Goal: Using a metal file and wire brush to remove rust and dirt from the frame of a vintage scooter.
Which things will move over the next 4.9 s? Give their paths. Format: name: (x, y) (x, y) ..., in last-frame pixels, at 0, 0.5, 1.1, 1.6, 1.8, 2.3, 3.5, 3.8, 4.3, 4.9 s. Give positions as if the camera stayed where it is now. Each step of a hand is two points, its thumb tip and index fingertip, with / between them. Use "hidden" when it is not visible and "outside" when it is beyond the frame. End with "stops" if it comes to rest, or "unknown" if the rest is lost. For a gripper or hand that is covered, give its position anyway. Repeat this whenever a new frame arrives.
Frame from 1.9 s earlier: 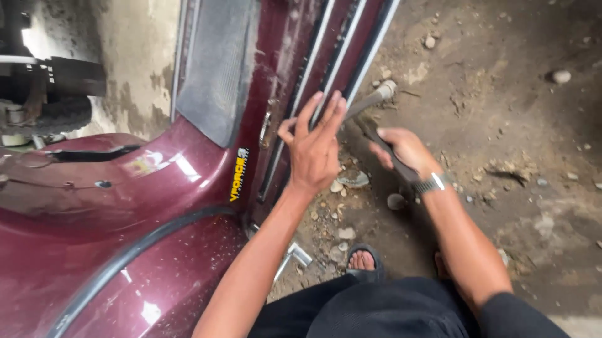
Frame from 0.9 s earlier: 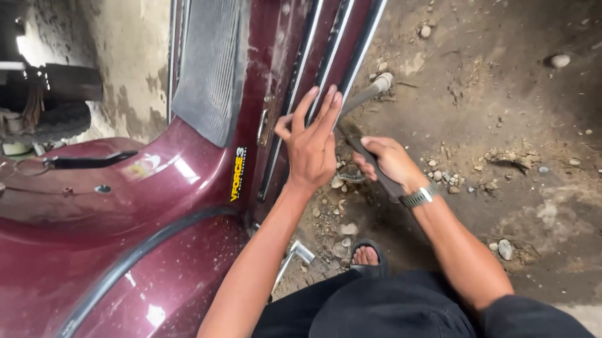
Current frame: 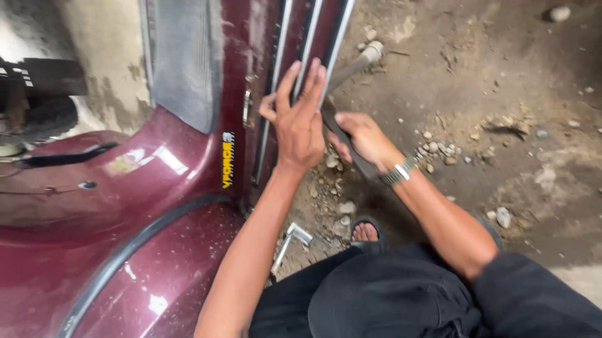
dark-handled wire brush: (345, 137) (346, 132) (349, 137) (351, 134) (358, 134) (347, 147) (347, 132) (350, 133) (376, 122) (328, 117)
right hand: (334, 119)/(334, 140) (338, 120)/(330, 129) (336, 118)/(333, 129) (337, 118)/(334, 126) (340, 117)/(336, 128) (330, 124)/(326, 132) (333, 116)/(330, 127) (336, 120)/(329, 130) (381, 129)/(367, 110) (317, 140)/(325, 107)

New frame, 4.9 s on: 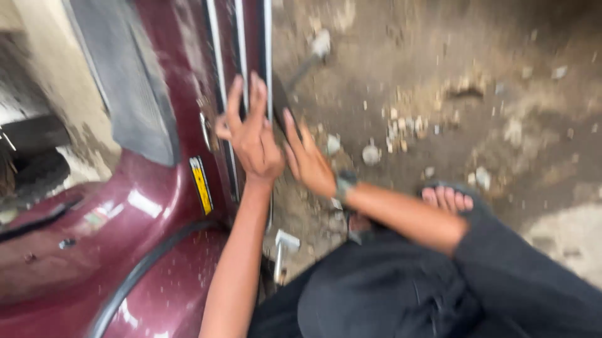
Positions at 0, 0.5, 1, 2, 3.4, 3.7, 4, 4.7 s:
dark-handled wire brush: (287, 117) (292, 95) (287, 90) (286, 79) (289, 72) (285, 69) (284, 73) (289, 65)
right hand: (283, 143)/(281, 109) (294, 119)/(273, 91) (286, 103)/(285, 96) (282, 93)/(302, 93) (278, 85)/(286, 83) (283, 87)/(286, 83) (290, 93)/(291, 86) (296, 69)/(294, 66)

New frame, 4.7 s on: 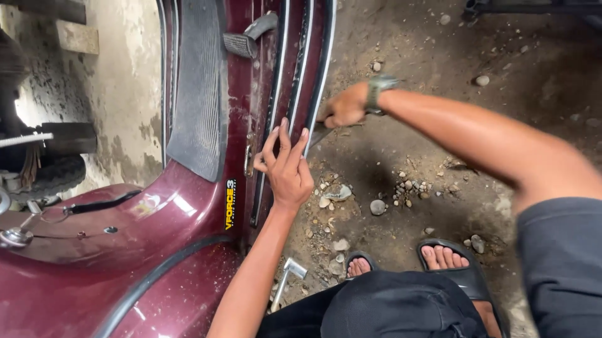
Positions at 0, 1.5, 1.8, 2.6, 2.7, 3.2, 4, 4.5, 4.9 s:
dark-handled wire brush: (325, 120) (332, 111) (340, 110) (351, 119) (339, 115) (345, 108) (342, 115) (348, 120) (337, 124)
right hand: (330, 124)/(328, 122) (333, 118)/(333, 121) (339, 114)/(337, 115) (353, 123)/(346, 122) (346, 116)/(336, 116) (344, 107)/(340, 107) (342, 110)/(338, 110) (351, 131)/(346, 119) (341, 146)/(338, 128)

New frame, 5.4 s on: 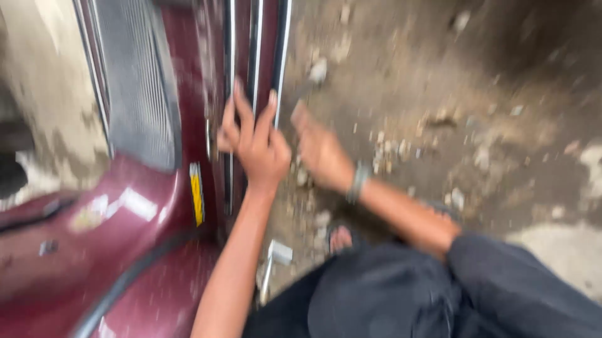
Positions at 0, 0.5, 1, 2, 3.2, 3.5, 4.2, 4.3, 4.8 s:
dark-handled wire brush: (301, 117) (306, 96) (309, 86) (314, 129) (322, 128) (323, 129) (338, 121) (336, 110) (363, 95)
left hand: (261, 116)/(276, 89) (266, 119)/(280, 92) (266, 124)/(280, 98) (263, 125)/(277, 96) (263, 126)/(278, 97) (263, 127)/(277, 98) (262, 127)/(277, 97) (263, 128)/(278, 98) (261, 129)/(275, 102)
right hand: (308, 122)/(302, 95) (304, 130)/(300, 103) (312, 118)/(311, 89) (313, 113)/(305, 127) (316, 110)/(312, 127) (317, 110)/(314, 127) (332, 105)/(331, 118) (331, 101)/(328, 112) (367, 83)/(356, 80)

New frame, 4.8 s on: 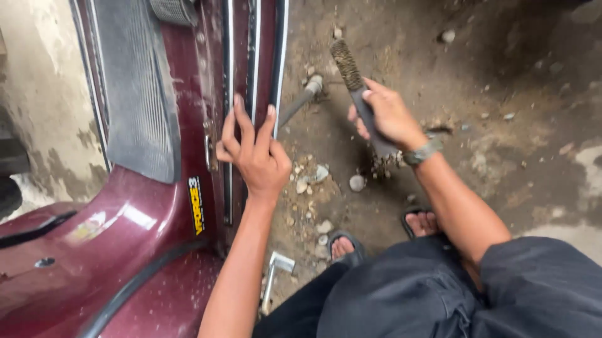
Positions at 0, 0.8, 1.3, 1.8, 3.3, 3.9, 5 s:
dark-handled wire brush: (361, 100) (329, 88) (305, 130) (329, 97) (301, 139) (297, 127) (308, 140)
right hand: (365, 87)/(354, 85) (319, 115)/(329, 85) (301, 146)/(316, 120) (310, 126)/(327, 101) (298, 155)/(311, 126) (289, 148)/(302, 118) (303, 164)/(310, 138)

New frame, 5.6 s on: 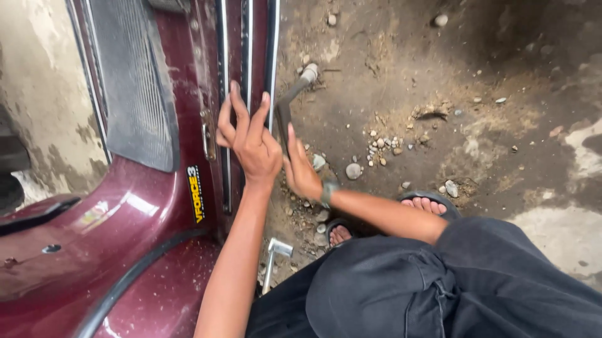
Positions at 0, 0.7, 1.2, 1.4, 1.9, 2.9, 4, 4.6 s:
dark-handled wire brush: (287, 133) (303, 101) (295, 110) (295, 102) (312, 98) (353, 154) (317, 87) (314, 85)
right hand: (285, 155)/(290, 123) (309, 125)/(302, 100) (305, 131)/(297, 104) (305, 125)/(298, 98) (316, 116)/(308, 93) (353, 181)/(352, 166) (325, 95)/(315, 79) (324, 93)/(318, 90)

